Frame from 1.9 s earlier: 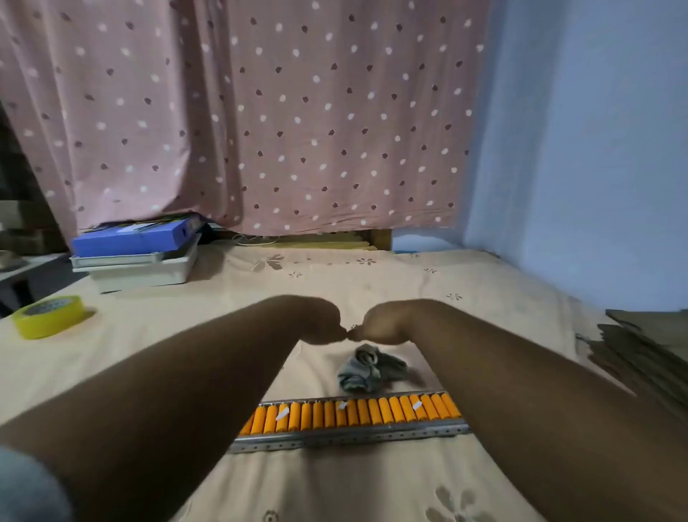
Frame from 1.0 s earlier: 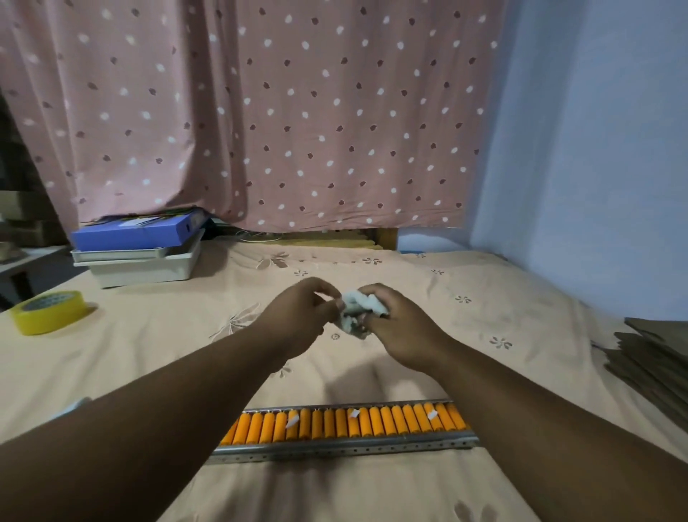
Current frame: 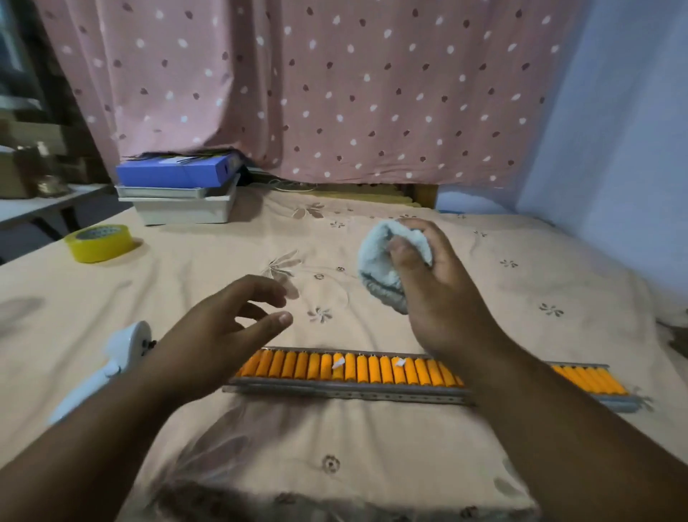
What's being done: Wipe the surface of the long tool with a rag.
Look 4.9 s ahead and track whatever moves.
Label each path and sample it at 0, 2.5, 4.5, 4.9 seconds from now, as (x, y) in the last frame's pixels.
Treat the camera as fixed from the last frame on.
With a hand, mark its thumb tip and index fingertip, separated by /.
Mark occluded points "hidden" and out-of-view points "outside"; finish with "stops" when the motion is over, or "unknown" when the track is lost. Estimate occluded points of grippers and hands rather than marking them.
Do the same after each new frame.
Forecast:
light blue rag: (391, 262) hidden (516, 373) (542, 409)

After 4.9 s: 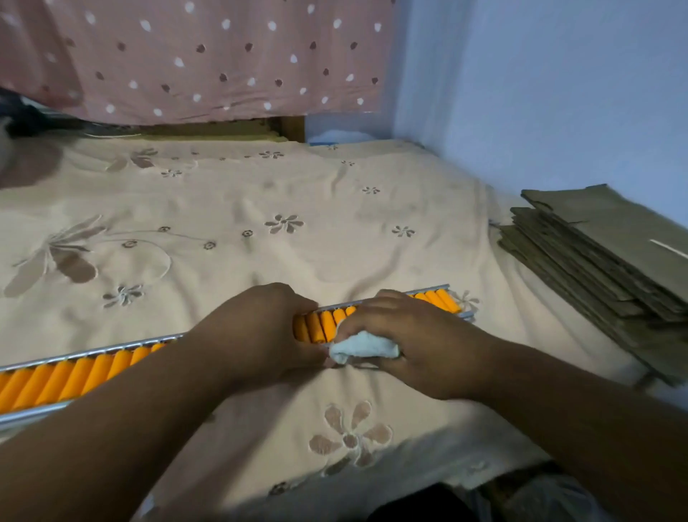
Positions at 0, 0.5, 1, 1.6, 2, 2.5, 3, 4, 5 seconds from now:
light blue rag: (363, 348) (400, 312) (440, 285) (549, 322) (508, 289) (439, 278) (321, 337) (330, 336) (302, 341)
left hand: (339, 361)/(312, 331) (342, 357)/(316, 328) (343, 360)/(314, 327) (496, 353)/(477, 271) (435, 354)/(429, 285) (277, 384)/(297, 312) (252, 352)/(258, 295) (253, 359)/(252, 286) (248, 388)/(262, 314)
right hand: (355, 363)/(336, 341) (389, 320)/(378, 310) (429, 294)/(420, 289) (519, 321)/(515, 310) (489, 292)/(487, 278) (431, 288)/(426, 279) (317, 348)/(305, 338) (322, 347)/(314, 345) (276, 343)/(281, 340)

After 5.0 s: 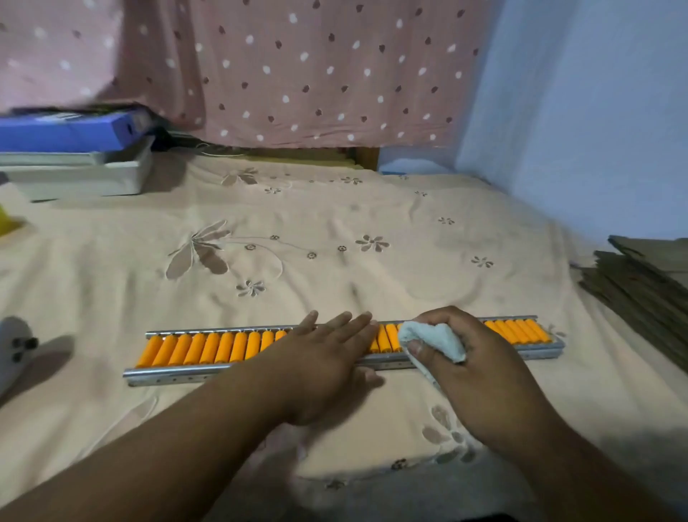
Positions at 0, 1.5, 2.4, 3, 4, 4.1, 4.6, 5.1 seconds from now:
light blue rag: (432, 342) (253, 306) (149, 342) (137, 355) (252, 369) (276, 347) (351, 308) (369, 336)
left hand: (378, 376)/(378, 318) (153, 385)/(145, 290) (160, 386)/(133, 290) (157, 389)/(138, 298) (156, 391)/(132, 335) (156, 392)/(133, 334) (163, 386)/(163, 329) (304, 378)/(288, 325)
right hand: (408, 341)/(414, 339) (252, 314)/(247, 306) (167, 358)/(141, 338) (150, 373)/(112, 360) (259, 365)/(237, 371) (281, 352)/(248, 344) (341, 321)/(322, 302) (369, 346)/(342, 333)

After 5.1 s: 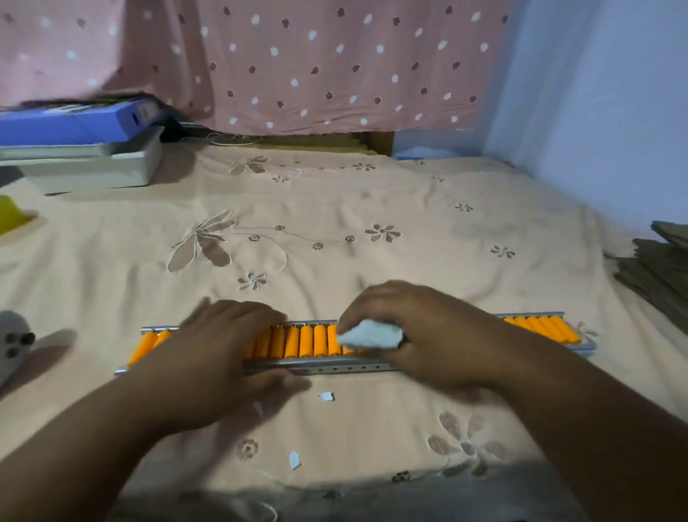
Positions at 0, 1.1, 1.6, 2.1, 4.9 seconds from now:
light blue rag: (371, 336) (517, 331) (582, 338) outside (526, 305)
left hand: (297, 381)/(286, 322) (381, 364)/(369, 302) unknown
right hand: (371, 346)/(341, 332) (518, 345)/(493, 329) (571, 352)/(554, 340) outside (526, 323)/(513, 309)

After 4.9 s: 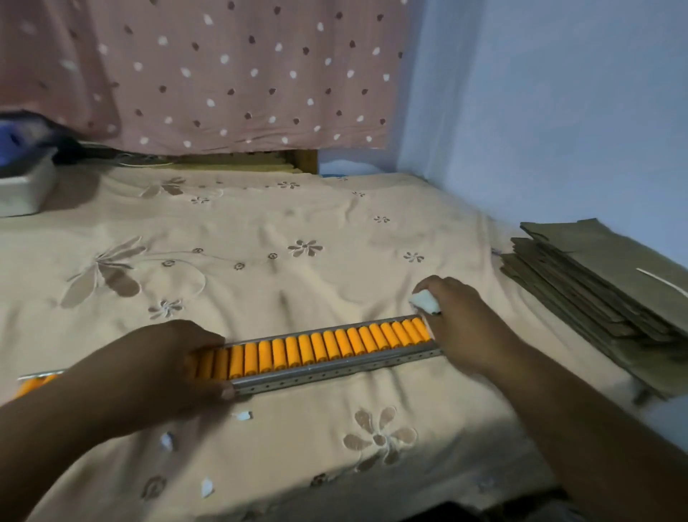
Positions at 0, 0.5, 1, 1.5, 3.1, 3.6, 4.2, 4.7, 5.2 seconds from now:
light blue rag: (426, 301) (325, 353) (226, 355) (231, 333) (206, 334) (469, 311) (505, 282) (438, 292) (438, 283)
right hand: (427, 317)/(415, 306) (319, 358)/(299, 353) (254, 361)/(227, 338) (252, 337)/(224, 324) (182, 337)/(183, 317) (456, 303)/(458, 291) (498, 282)/(496, 268) (453, 305)/(432, 292) (446, 294)/(428, 287)

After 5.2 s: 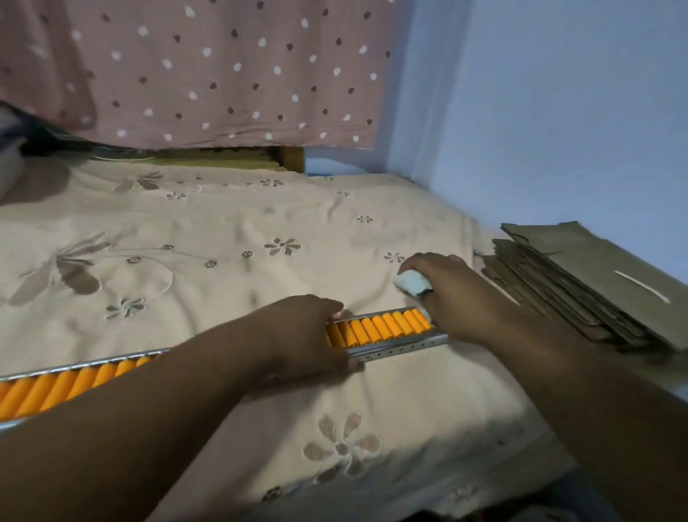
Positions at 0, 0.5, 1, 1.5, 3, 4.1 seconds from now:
light blue rag: (413, 283) (398, 280) (380, 300) (358, 300) (225, 340) (157, 329)
left hand: (361, 362)/(345, 327) (346, 367)/(330, 338) (321, 378)/(313, 310) (245, 390)/(238, 349) (121, 425)/(119, 375) (34, 439)/(42, 376)
right hand: (420, 295)/(402, 287) (401, 288)/(388, 280) (392, 313)/(363, 301) (352, 303)/(340, 300) (235, 348)/(197, 334) (160, 334)/(119, 321)

